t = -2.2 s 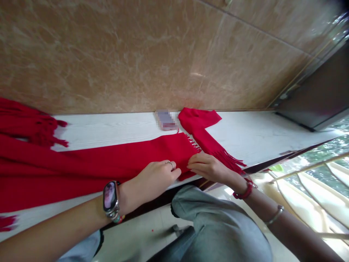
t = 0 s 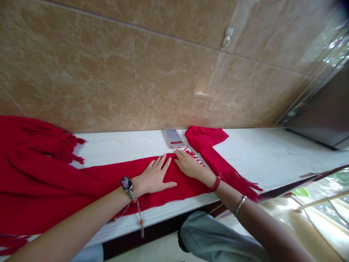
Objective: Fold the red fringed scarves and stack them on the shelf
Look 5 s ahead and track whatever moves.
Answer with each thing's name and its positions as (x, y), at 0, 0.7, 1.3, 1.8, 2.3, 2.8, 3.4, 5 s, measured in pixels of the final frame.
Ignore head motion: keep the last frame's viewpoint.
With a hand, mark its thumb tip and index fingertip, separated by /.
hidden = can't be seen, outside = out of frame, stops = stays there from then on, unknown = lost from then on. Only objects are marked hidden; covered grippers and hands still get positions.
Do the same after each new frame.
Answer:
long red fringed scarf: (117, 178) (111, 180) (109, 174) (121, 179) (132, 176) (131, 175) (128, 176) (118, 177)
left hand: (176, 184)/(169, 160) (164, 186)/(156, 163) (164, 177)/(160, 159) (172, 190)/(173, 187) (176, 184)/(176, 188) (175, 187)/(177, 188) (176, 187)/(177, 189) (175, 193)/(175, 192)
right hand: (175, 160)/(172, 155) (166, 171)/(165, 158) (170, 162)/(169, 153) (192, 181)/(186, 176) (199, 180)/(200, 184) (198, 184)/(197, 188) (199, 180)/(201, 187) (184, 180)/(177, 167)

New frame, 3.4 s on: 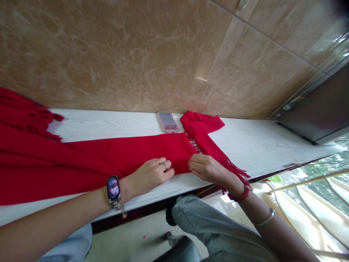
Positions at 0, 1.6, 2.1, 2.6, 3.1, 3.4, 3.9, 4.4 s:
long red fringed scarf: (115, 159) (103, 160) (101, 157) (106, 169) (85, 172) (82, 173) (79, 172) (86, 171)
left hand: (167, 172)/(168, 174) (166, 178)/(166, 177) (130, 187)/(129, 193) (68, 166)/(84, 155) (29, 163)/(50, 146) (25, 161)/(46, 155) outside outside
right hand: (191, 166)/(192, 173) (175, 166)/(169, 153) (176, 167)/(171, 153) (106, 166)/(110, 164) (89, 179)/(88, 175) (89, 180)/(75, 167) (96, 173)/(73, 161) (74, 186)/(76, 186)

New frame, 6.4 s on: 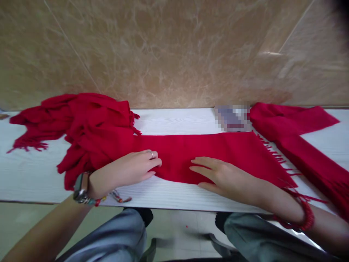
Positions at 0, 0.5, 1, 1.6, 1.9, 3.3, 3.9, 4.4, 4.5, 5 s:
long red fringed scarf: (164, 156) (169, 153) (171, 153) (170, 150) (170, 151) stops
left hand: (154, 171)/(158, 168) (164, 169)/(176, 173) (176, 176)/(182, 171) (171, 168)/(183, 165) (182, 173)/(186, 170) (186, 181)/(189, 180) (187, 174)/(197, 173) (198, 175)/(201, 177) stops
right hand: (198, 181)/(189, 168) (217, 179)/(208, 179) (225, 176)/(222, 181) (231, 175)/(229, 181) (230, 174)/(230, 179) (261, 182)/(255, 187) (240, 183)/(237, 186) (239, 175)/(238, 181) (234, 176)/(233, 180) (233, 177)/(236, 184)

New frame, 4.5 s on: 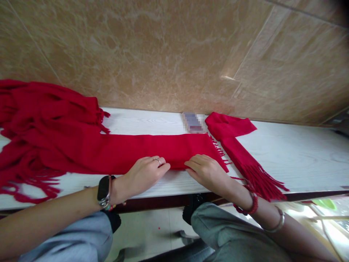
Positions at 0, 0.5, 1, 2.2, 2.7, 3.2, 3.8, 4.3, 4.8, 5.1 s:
long red fringed scarf: (136, 149) (136, 150) (135, 147) (135, 148) (130, 143) (132, 146) (130, 147) (131, 146) (128, 146) (128, 146)
left hand: (161, 168)/(163, 171) (160, 168)/(164, 170) (152, 164)/(158, 167) (153, 169)/(162, 163) (145, 161)/(153, 156) (141, 162)/(154, 157) (139, 161)/(154, 156) (143, 166)/(154, 157) stops
right hand: (187, 167)/(188, 171) (186, 167)/(189, 173) (189, 168)/(186, 171) (176, 165)/(171, 160) (164, 156)/(159, 149) (151, 139)/(153, 139) (149, 138)/(150, 138) (150, 137)/(148, 137) (142, 139)/(141, 138) (135, 136)/(139, 138)

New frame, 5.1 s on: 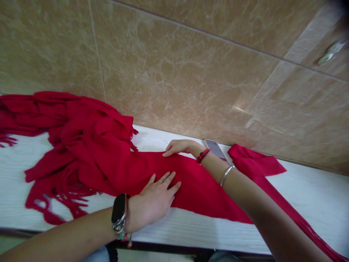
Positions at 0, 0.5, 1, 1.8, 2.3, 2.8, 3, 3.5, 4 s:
left hand: (172, 195)/(180, 184) (173, 195)/(180, 184) (171, 195)/(179, 183) (172, 194)/(179, 183) (178, 199)/(185, 185) unknown
right hand: (163, 158)/(165, 161) (166, 159)/(163, 158) (159, 156)/(162, 159) (167, 160)/(165, 157) (180, 160)/(179, 161) (179, 160)/(180, 160) (173, 159)/(174, 161) (173, 159)/(176, 159) (189, 161)/(187, 159)

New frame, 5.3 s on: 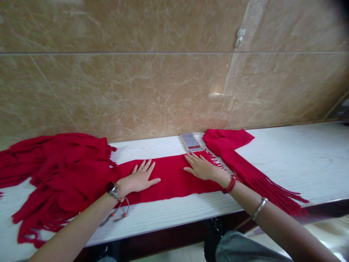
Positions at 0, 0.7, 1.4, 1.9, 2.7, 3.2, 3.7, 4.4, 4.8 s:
left hand: (161, 179)/(155, 163) (172, 195)/(169, 169) (170, 191)/(173, 192) (171, 197)/(175, 199) (170, 180)/(172, 168) unknown
right hand: (184, 168)/(184, 156) (191, 183)/(186, 166) (196, 189)/(196, 194) (200, 191)/(200, 197) (184, 175)/(181, 160) (195, 166)/(198, 152) (197, 166)/(197, 158) (190, 186)/(186, 170) (166, 176)/(167, 161)

